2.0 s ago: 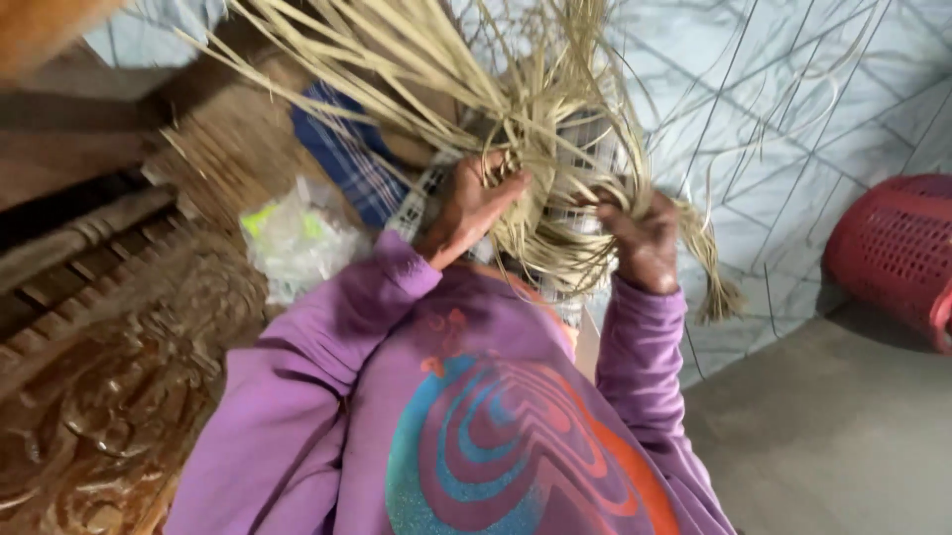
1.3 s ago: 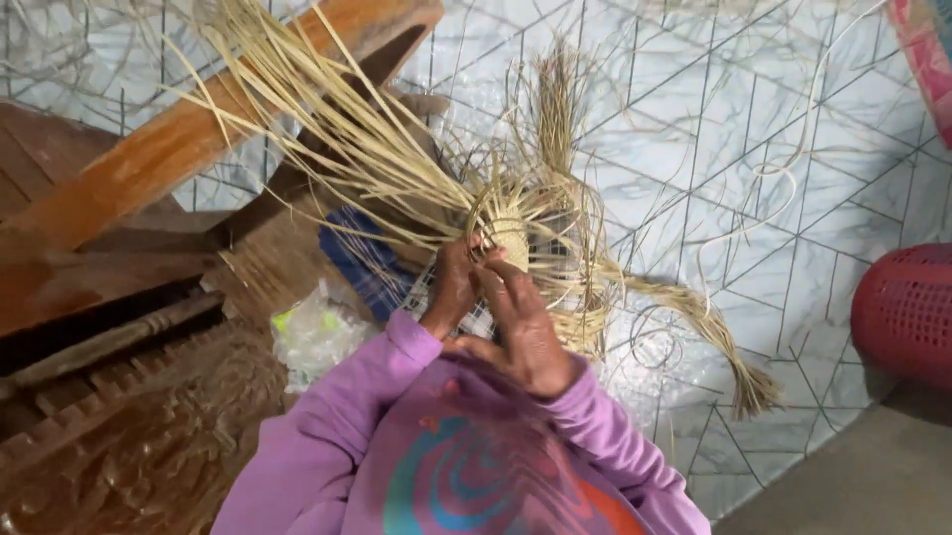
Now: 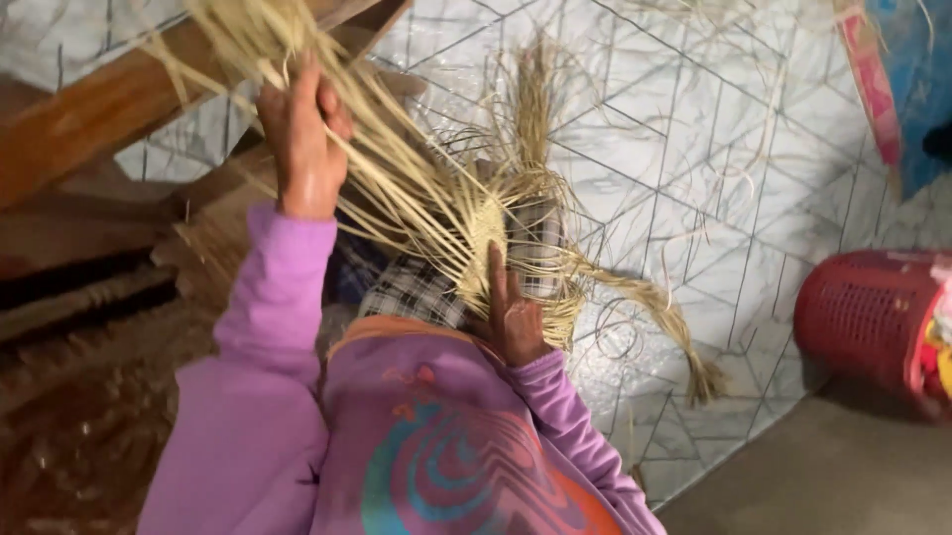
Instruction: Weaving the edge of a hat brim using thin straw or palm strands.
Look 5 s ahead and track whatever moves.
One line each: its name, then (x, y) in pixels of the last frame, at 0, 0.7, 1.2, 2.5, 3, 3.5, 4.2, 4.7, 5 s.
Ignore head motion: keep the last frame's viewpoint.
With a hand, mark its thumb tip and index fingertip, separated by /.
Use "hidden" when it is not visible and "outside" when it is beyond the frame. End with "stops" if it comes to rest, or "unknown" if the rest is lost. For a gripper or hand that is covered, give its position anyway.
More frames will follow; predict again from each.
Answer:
partly woven straw hat piece with loose strands: (483, 230) (468, 251) hidden (460, 256) (460, 256) (460, 256) (472, 252) (473, 252) (465, 249)
left hand: (309, 58)/(311, 71) (164, 48)/(175, 64) unknown
right hand: (471, 315)/(496, 251) (587, 392)/(590, 386) (587, 456)/(617, 388) (455, 313)/(463, 230) (432, 262)/(438, 178) (492, 235)/(496, 174) (452, 313)/(491, 278) (449, 312)/(489, 281) (475, 319)/(473, 289)

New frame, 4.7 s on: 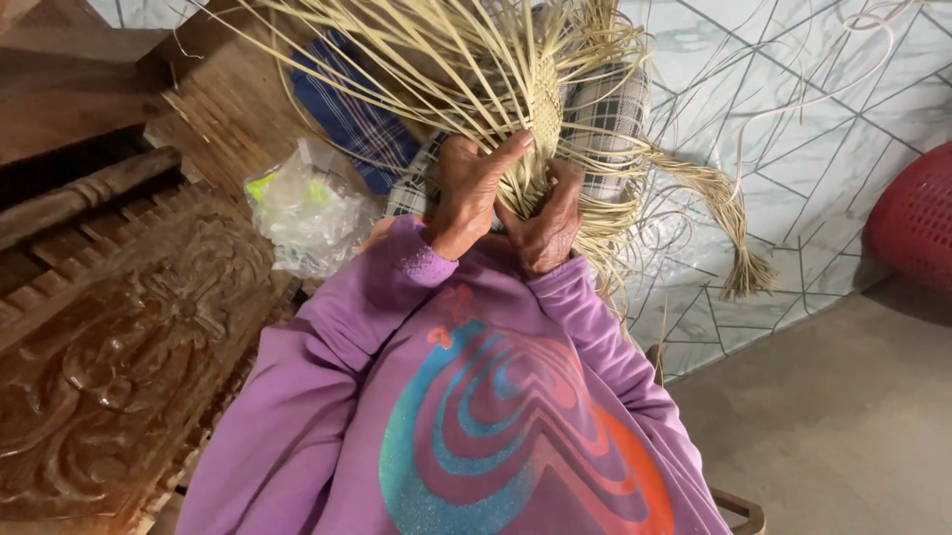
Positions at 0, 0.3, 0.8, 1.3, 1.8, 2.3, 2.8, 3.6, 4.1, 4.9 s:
partly woven straw hat piece with loose strands: (541, 110) (532, 104) (535, 85) (533, 78) (543, 88) (564, 127) (561, 95) (557, 70) (551, 89) (553, 108)
left hand: (523, 146)/(507, 160) (514, 147)/(490, 133) (512, 146)/(501, 150) (510, 157)/(502, 140) (521, 150)/(496, 91) (538, 149)/(504, 81) (538, 106)/(514, 59) (543, 96)/(527, 60) (539, 105)/(523, 59) (495, 130)/(467, 66)
right hand: (490, 190)/(552, 156) (530, 206)/(530, 164) (524, 124)/(521, 126) (518, 128)/(517, 126) (534, 132)/(542, 134) (305, 341)/(287, 346) (499, 199)/(586, 85) (488, 163)/(577, 83) (496, 190)/(590, 108) (488, 181)/(579, 117)

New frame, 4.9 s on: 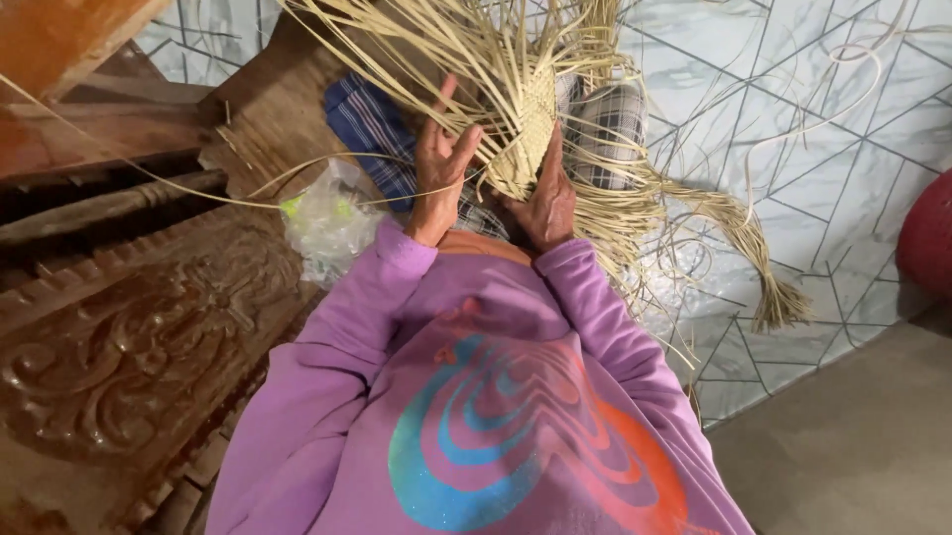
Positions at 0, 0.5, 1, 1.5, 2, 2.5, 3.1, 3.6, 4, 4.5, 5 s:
left hand: (479, 135)/(451, 83) (509, 208)/(502, 221) (493, 144)/(484, 148) (494, 155)/(489, 155) (493, 160)/(488, 160) (501, 159)/(500, 164) (491, 149)/(491, 166) (494, 162)/(494, 174) (506, 169)/(504, 181) stops
right hand: (482, 189)/(558, 123) (494, 180)/(564, 121) (492, 179)/(565, 121) (490, 183)/(564, 121) (490, 185)/(563, 121) (493, 188)/(562, 122) (684, 298)/(691, 294) (671, 286)/(706, 250) (560, 189)/(570, 170) (513, 186)/(546, 204) (512, 181)/(531, 191)

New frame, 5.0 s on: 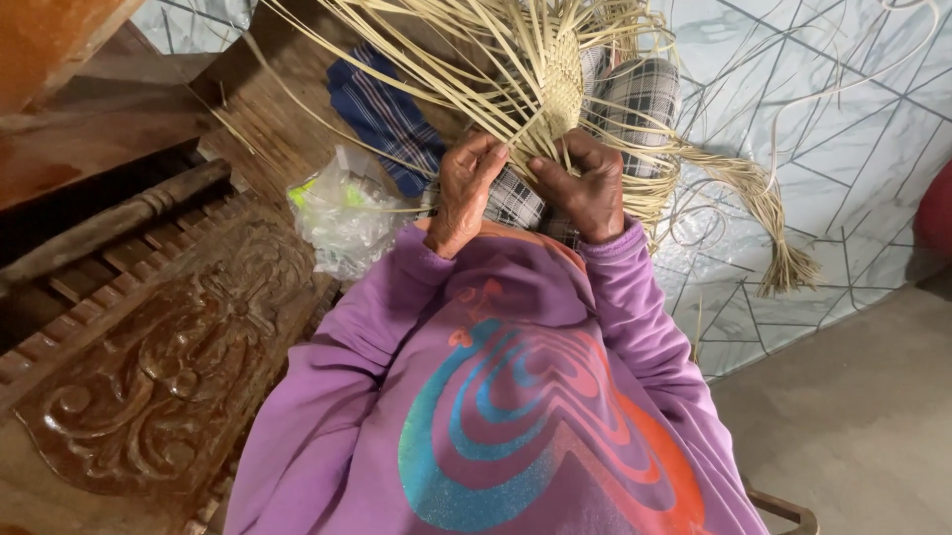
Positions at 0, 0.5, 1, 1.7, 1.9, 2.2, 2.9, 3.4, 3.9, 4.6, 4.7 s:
partly woven straw hat piece with loose strands: (558, 86) (551, 84) (553, 87) (545, 65) (550, 53) (552, 39) (545, 92) (540, 88) (525, 83) (525, 94) (525, 97)
left hand: (510, 146)/(507, 165) (509, 145)/(511, 158) (510, 144)/(507, 158) (524, 153)/(520, 139) (519, 153)/(517, 144) (515, 156)/(518, 152) (511, 144)/(510, 153) stops
right hand: (520, 163)/(540, 173) (515, 164)/(532, 165) (638, 229)/(650, 223) (495, 140)/(492, 138) (487, 124)/(485, 122) (491, 125)/(490, 129) (499, 241)/(504, 252) (528, 226)/(539, 219) (521, 161)/(524, 149) (535, 152)/(524, 157) (534, 154)/(534, 163)

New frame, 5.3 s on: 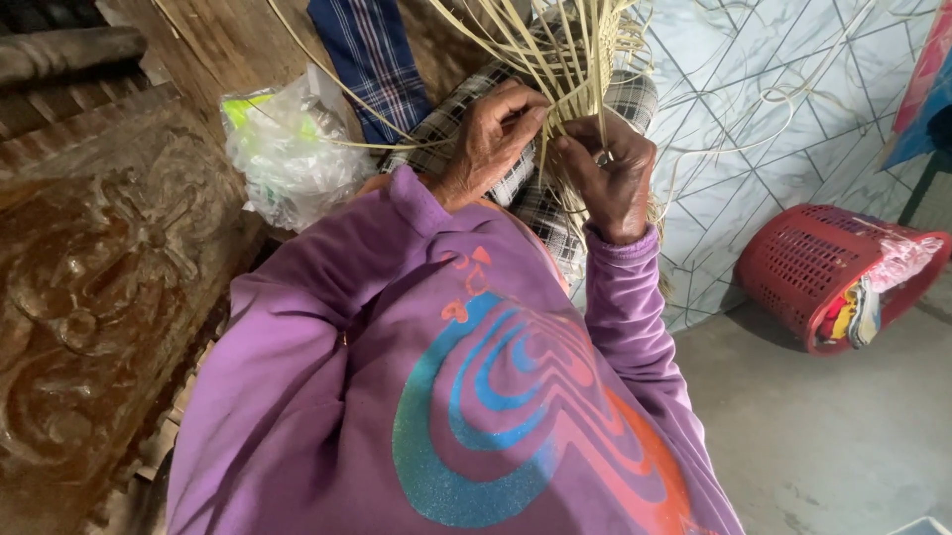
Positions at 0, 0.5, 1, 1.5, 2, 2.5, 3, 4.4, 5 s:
partly woven straw hat piece with loose strands: (595, 62) (591, 70) (594, 27) (570, 66) (588, 33) (585, 76) (583, 71) (547, 77) (537, 51)
left hand: (546, 116)/(549, 116) (547, 118)/(540, 124) (534, 124)/(542, 101) (540, 112)/(534, 108) (534, 117)/(522, 110) (537, 113)/(533, 119) (531, 109)/(517, 128) (529, 109)/(511, 121) (532, 109)/(528, 91)
right hand: (555, 145)/(560, 139) (551, 148)/(546, 154) (514, 79)/(512, 86) (552, 60)/(554, 71) (527, 105)/(540, 107) (575, 189)/(577, 173) (611, 140)/(603, 134) (539, 104)/(595, 104) (510, 86)/(508, 82)

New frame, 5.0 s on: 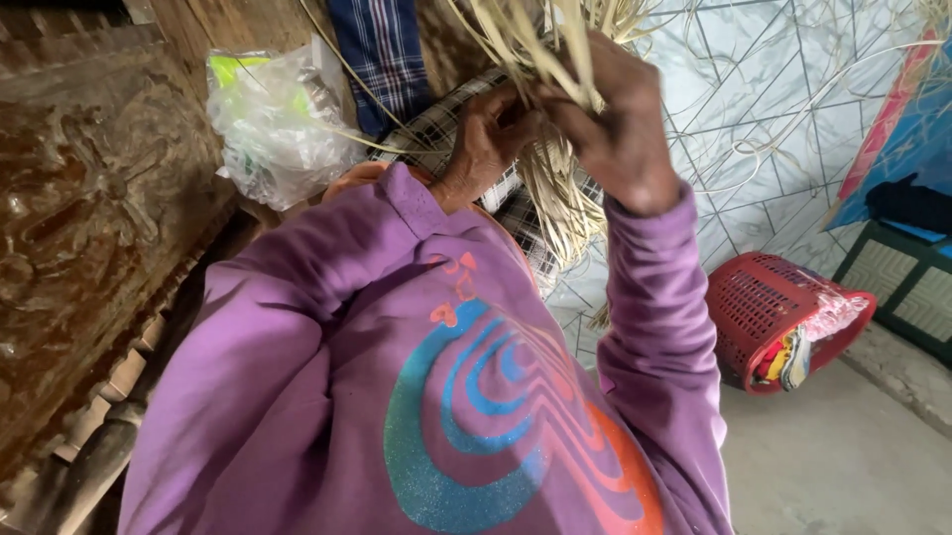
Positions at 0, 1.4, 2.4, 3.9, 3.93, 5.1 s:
partly woven straw hat piece with loose strands: (568, 67) (585, 82) (582, 82) (549, 90) (547, 90) (562, 97)
left hand: (550, 122)/(550, 104) (542, 116)/(528, 124) (546, 121)/(513, 137) (552, 118)/(544, 115) (552, 119)/(548, 106) (530, 116)/(512, 134)
right hand: (540, 95)/(539, 91) (558, 153)/(556, 146) (548, 161)/(562, 127) (557, 73)/(547, 70) (553, 69)/(542, 68) (577, 164)/(568, 177)

